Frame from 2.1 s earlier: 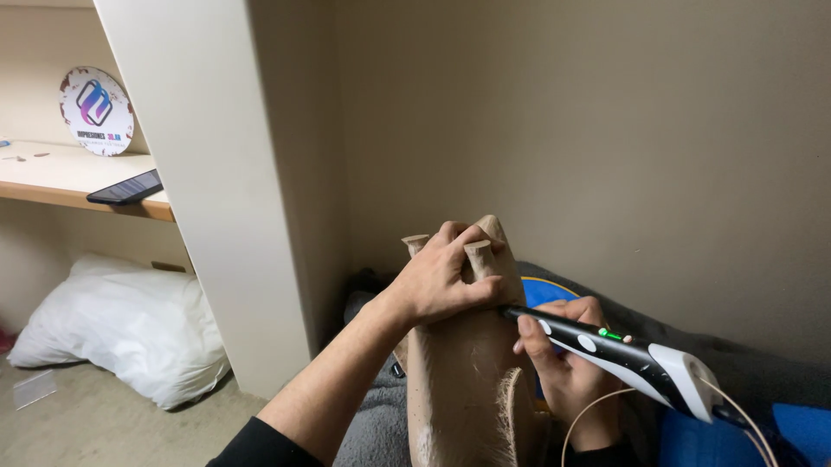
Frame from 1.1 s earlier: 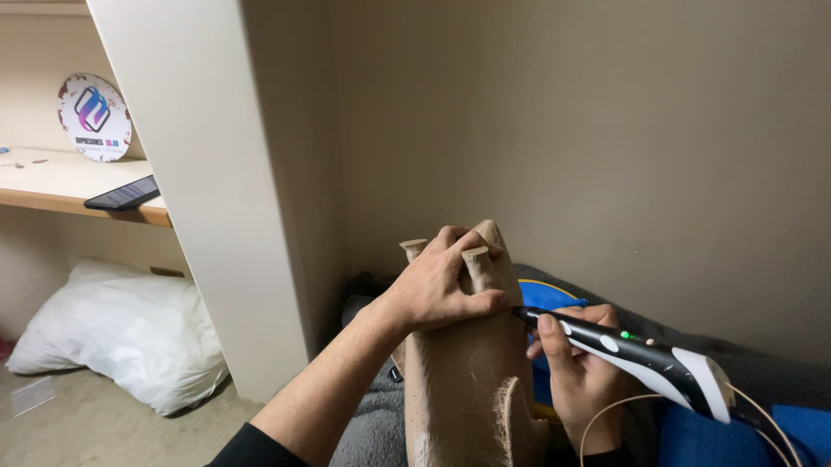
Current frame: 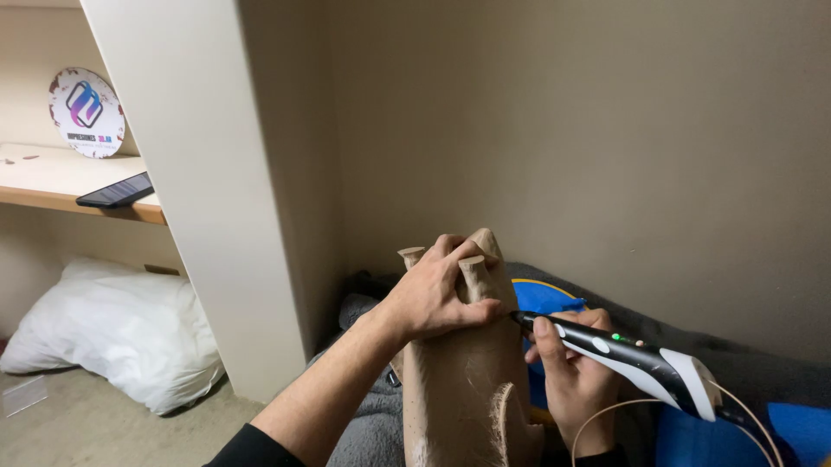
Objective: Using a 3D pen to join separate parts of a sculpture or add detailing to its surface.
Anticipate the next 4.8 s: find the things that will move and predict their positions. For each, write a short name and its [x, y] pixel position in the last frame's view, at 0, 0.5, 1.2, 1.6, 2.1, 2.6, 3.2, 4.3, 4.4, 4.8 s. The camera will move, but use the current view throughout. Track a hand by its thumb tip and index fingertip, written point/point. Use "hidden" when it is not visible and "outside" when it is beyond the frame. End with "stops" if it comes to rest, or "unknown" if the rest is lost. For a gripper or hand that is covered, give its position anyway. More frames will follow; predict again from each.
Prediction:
black and white 3D pen: [623, 355] [609, 362] [615, 344] [611, 349] [606, 355] [607, 354] [596, 359] [604, 357] [606, 355] [606, 349]
right hand: [540, 322]/[557, 325] [524, 328]/[546, 332] [541, 314]/[550, 319] [539, 319]/[551, 322] [526, 322]/[543, 327] [538, 318]/[551, 322] [521, 324]/[540, 327] [528, 321]/[544, 326] stops

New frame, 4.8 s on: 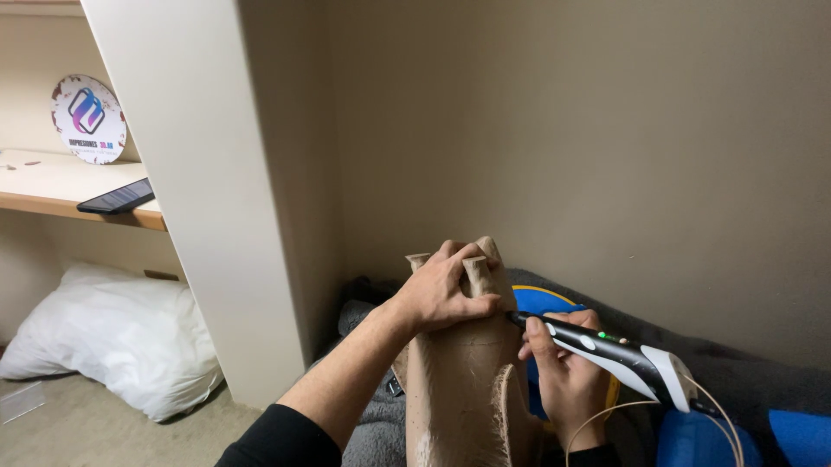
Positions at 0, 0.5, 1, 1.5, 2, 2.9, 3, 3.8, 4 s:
black and white 3D pen: [606, 353] [602, 348] [602, 335] [610, 335] [608, 338] [613, 346] [613, 347] [615, 343] [619, 340]

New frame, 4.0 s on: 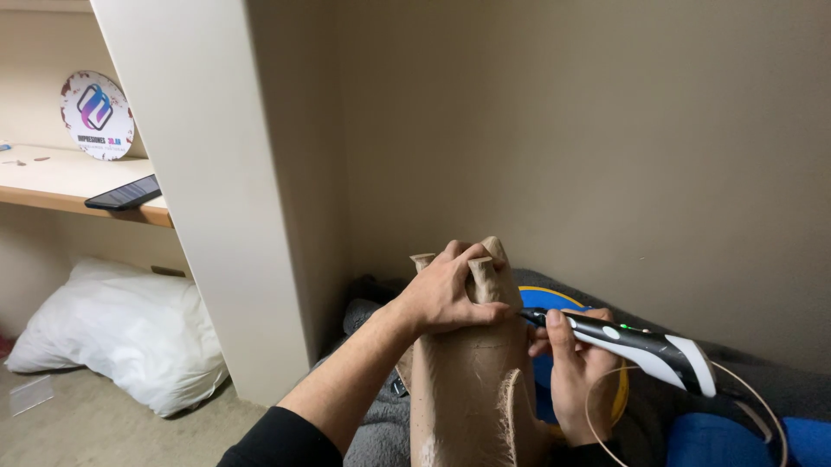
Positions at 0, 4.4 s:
beige sculpture: [470, 374] [509, 351]
left hand: [502, 318]/[492, 257] [470, 288]/[478, 290]
right hand: [553, 315]/[558, 321] [582, 388]/[576, 368]

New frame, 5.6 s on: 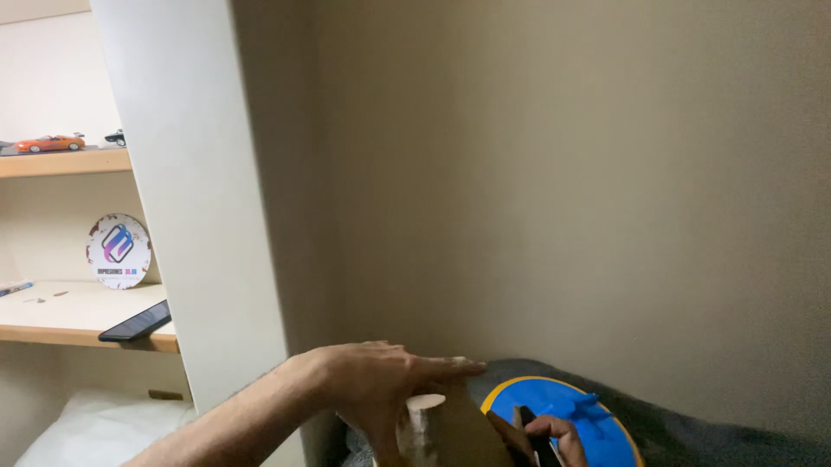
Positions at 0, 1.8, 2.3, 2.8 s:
black and white 3D pen: [543, 448] outside outside outside
beige sculpture: [454, 444] [445, 454] [462, 442] [479, 451]
left hand: outside/[473, 362] outside/[468, 422] [420, 466]/[478, 404] [463, 457]/[506, 397]
right hand: [539, 443]/[539, 425] outside/[533, 463] unknown

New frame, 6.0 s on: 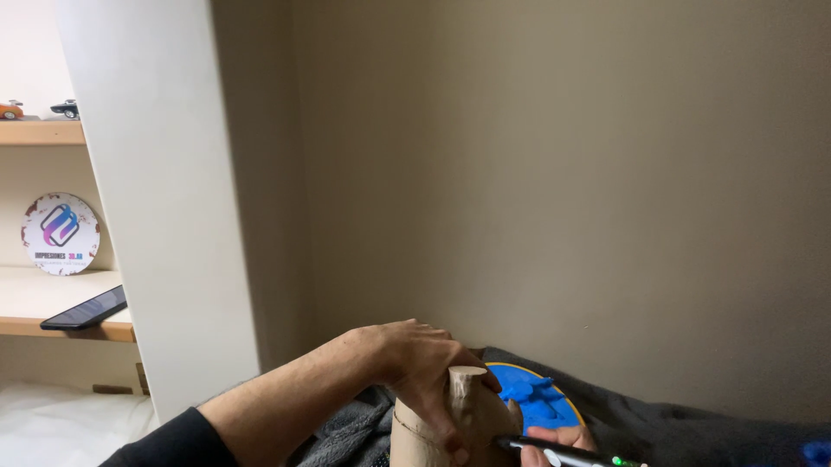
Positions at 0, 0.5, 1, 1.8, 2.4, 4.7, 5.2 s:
black and white 3D pen: hidden hidden [578, 459] [550, 458] hidden hidden outside
beige sculpture: [465, 441] [465, 440] [465, 438] [467, 438] [471, 433] [475, 431] outside
left hand: [450, 460]/[489, 390] [449, 460]/[480, 391] [451, 458]/[492, 389] [453, 463]/[492, 389] [446, 452]/[494, 393] [438, 466]/[500, 398] [433, 447]/[495, 382]

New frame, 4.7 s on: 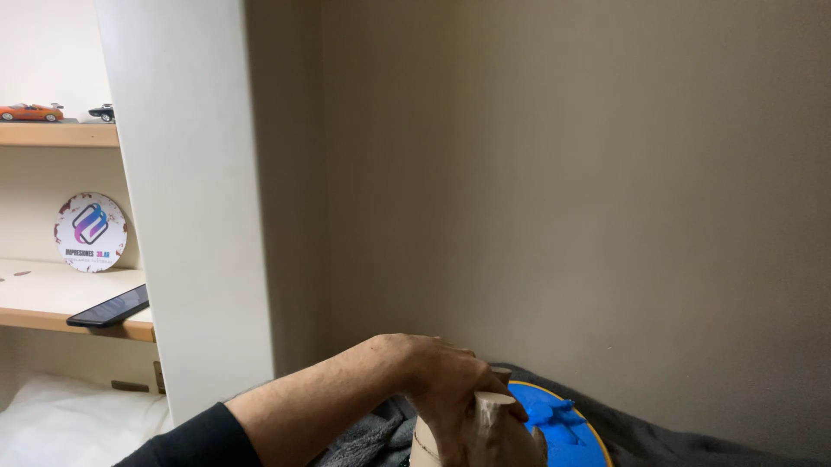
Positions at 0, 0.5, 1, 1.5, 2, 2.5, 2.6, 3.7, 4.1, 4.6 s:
beige sculpture: [491, 451] outside stops
left hand: outside/[517, 419] [448, 464]/[513, 402] [445, 445]/[508, 385] stops

